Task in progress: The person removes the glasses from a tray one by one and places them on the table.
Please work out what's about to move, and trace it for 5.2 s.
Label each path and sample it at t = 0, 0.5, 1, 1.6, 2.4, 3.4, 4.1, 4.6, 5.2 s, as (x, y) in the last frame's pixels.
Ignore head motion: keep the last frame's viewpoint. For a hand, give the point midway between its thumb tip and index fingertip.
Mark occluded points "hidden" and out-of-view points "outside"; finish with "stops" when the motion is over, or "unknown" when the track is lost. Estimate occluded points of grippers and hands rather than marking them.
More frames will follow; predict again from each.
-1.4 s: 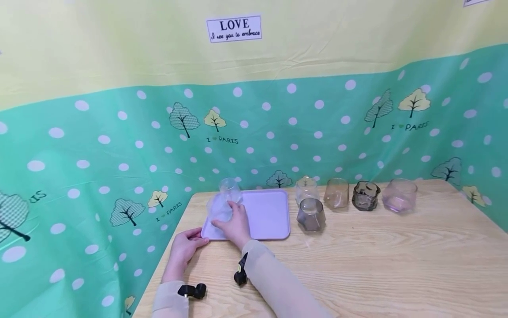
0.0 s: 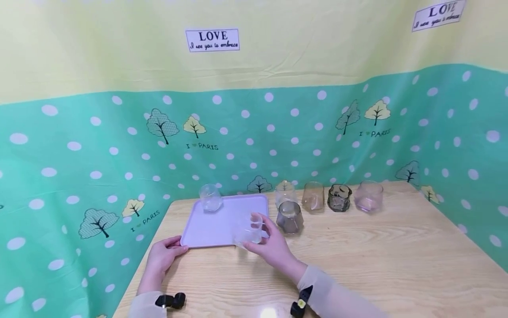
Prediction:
clear faceted glass: (249, 231) (287, 229) (309, 227) (323, 221) stops
right hand: (245, 229) (285, 229) (310, 223) (325, 217) (326, 217) (325, 217) (326, 214) (332, 196) (274, 200)

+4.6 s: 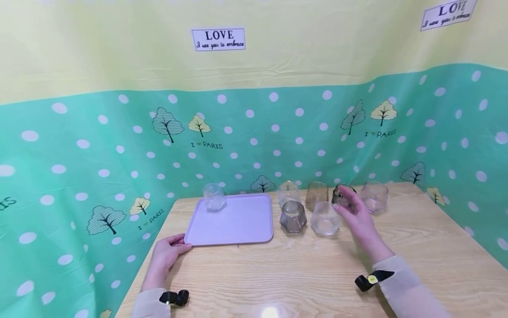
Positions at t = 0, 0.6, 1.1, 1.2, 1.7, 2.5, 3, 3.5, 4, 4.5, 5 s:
clear bluish faceted glass: (214, 197) (214, 197) (214, 197) (214, 197) (214, 197) (214, 196) (215, 197) (219, 191) (240, 185) (298, 188) (353, 194)
right hand: (336, 197) (278, 201) (233, 216) (228, 214) (216, 203) (211, 190) (212, 192) (218, 186) (240, 178) (304, 181) (360, 187)

